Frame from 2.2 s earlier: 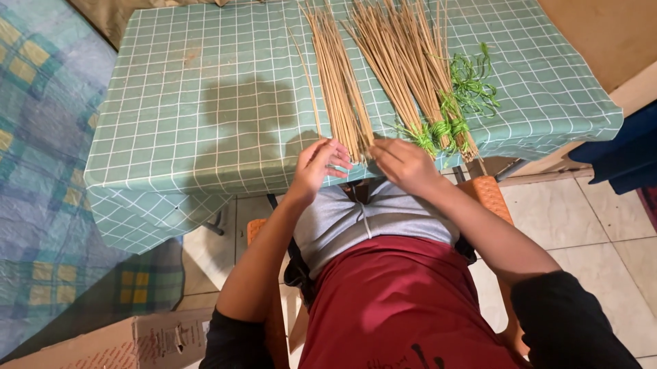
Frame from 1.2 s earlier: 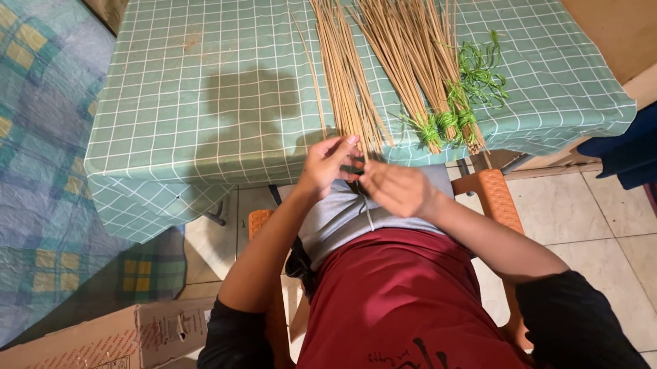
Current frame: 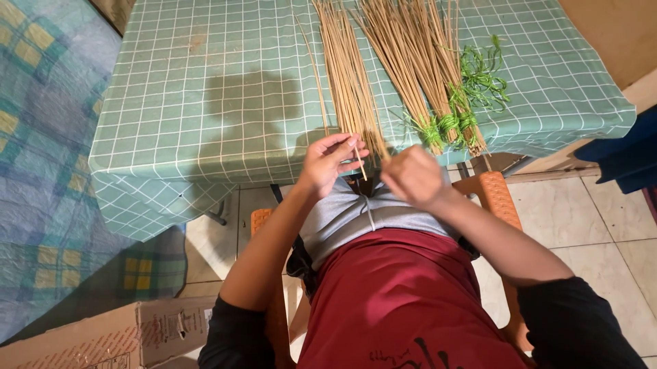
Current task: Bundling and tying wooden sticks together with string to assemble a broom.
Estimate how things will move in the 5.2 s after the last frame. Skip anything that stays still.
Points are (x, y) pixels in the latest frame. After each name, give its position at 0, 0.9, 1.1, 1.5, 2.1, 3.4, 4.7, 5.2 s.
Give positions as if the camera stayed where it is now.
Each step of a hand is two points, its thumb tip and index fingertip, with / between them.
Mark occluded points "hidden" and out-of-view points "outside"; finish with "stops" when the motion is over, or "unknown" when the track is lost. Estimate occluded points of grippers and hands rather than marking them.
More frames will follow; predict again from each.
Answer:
bunch of thin wooden sticks: (341, 90) (335, 83) (328, 86) (338, 92) (342, 90) (331, 100) (316, 95) (313, 92)
left hand: (355, 140)/(356, 136) (342, 129)/(353, 128) (340, 128)/(348, 128) (353, 134)/(360, 133) (352, 137)/(355, 133) (342, 131)/(356, 131) (318, 120)/(338, 136) (334, 127)/(342, 135)
right hand: (384, 169)/(385, 171) (377, 168)/(371, 157) (382, 160)/(377, 156) (376, 173)/(376, 168) (356, 195)/(353, 186) (368, 188)/(369, 186) (385, 150)/(382, 146) (353, 192)/(350, 184)

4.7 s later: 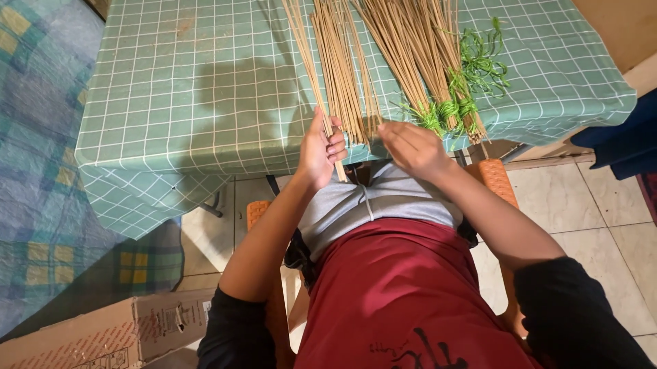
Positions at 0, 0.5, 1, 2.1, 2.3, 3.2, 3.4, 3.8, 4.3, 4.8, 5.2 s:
bunch of thin wooden sticks: (313, 82) (310, 78) (310, 79) (308, 67) (314, 70) (319, 70) (316, 69) (309, 63) (331, 73) (320, 76) (313, 75)
left hand: (316, 108)/(336, 125) (332, 116)/(341, 124) (311, 107)/(331, 123) (336, 121)/(343, 132) (333, 116)/(349, 131) (328, 119)/(346, 135) (326, 118)/(344, 134) (340, 115)/(349, 128) (321, 114)/(346, 142) (313, 110)/(332, 138) (311, 108)/(331, 135)
right hand: (384, 140)/(382, 135) (353, 183)/(349, 175) (387, 147)/(367, 125) (348, 204)/(346, 195) (349, 192)/(352, 183) (370, 154)/(367, 148) (384, 145)/(371, 138) (357, 187)/(344, 179) (354, 196)/(348, 191) (366, 155)/(355, 149) (380, 146)/(374, 139)

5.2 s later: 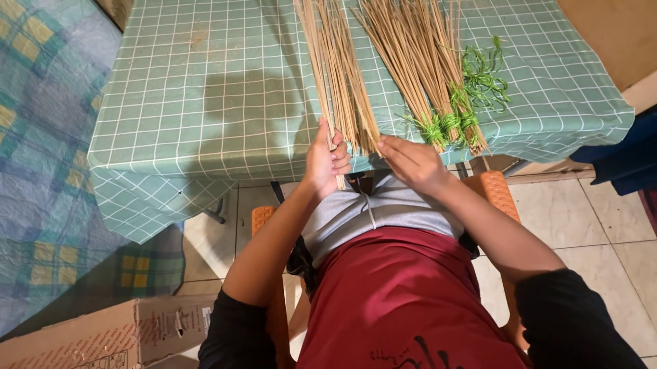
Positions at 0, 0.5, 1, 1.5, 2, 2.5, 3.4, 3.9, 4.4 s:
bunch of thin wooden sticks: (321, 86) (324, 87) (333, 89) (331, 91) (329, 88) (328, 89) (304, 78) (327, 83) (312, 75)
few thin wooden sticks: hidden (376, 79) (359, 81) (363, 83) (375, 79) (380, 84) hidden hidden hidden
left hand: (318, 118)/(337, 143) (325, 120)/(343, 141) (342, 125)/(355, 140) (342, 127)/(354, 140) (345, 127)/(355, 139) (344, 127)/(353, 139) (331, 124)/(341, 132) (324, 124)/(346, 150) (313, 119)/(333, 146)
right hand: (384, 155)/(379, 149) (391, 152)/(387, 148) (386, 158)/(379, 150) (391, 151)/(382, 143) (394, 147)/(389, 140) (395, 148)/(386, 143) (356, 207)/(341, 200) (353, 201)/(356, 183) (384, 164)/(371, 150)

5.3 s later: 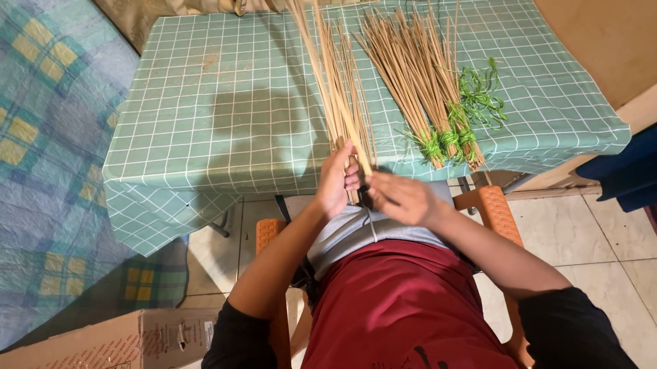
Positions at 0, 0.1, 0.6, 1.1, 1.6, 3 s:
bunch of thin wooden sticks: (328, 98) (328, 98) (327, 105) (318, 104) (342, 104) (326, 98)
left hand: (349, 139)/(354, 154) (354, 144)/(352, 156) (338, 138)/(350, 148) (317, 139)/(344, 157) (336, 150)/(358, 171) (320, 136)/(341, 159)
right hand: (369, 197)/(369, 195) (363, 202)/(364, 204) (353, 214)/(351, 200) (356, 210)/(362, 197) (358, 205)/(371, 202) (396, 159)/(396, 158)

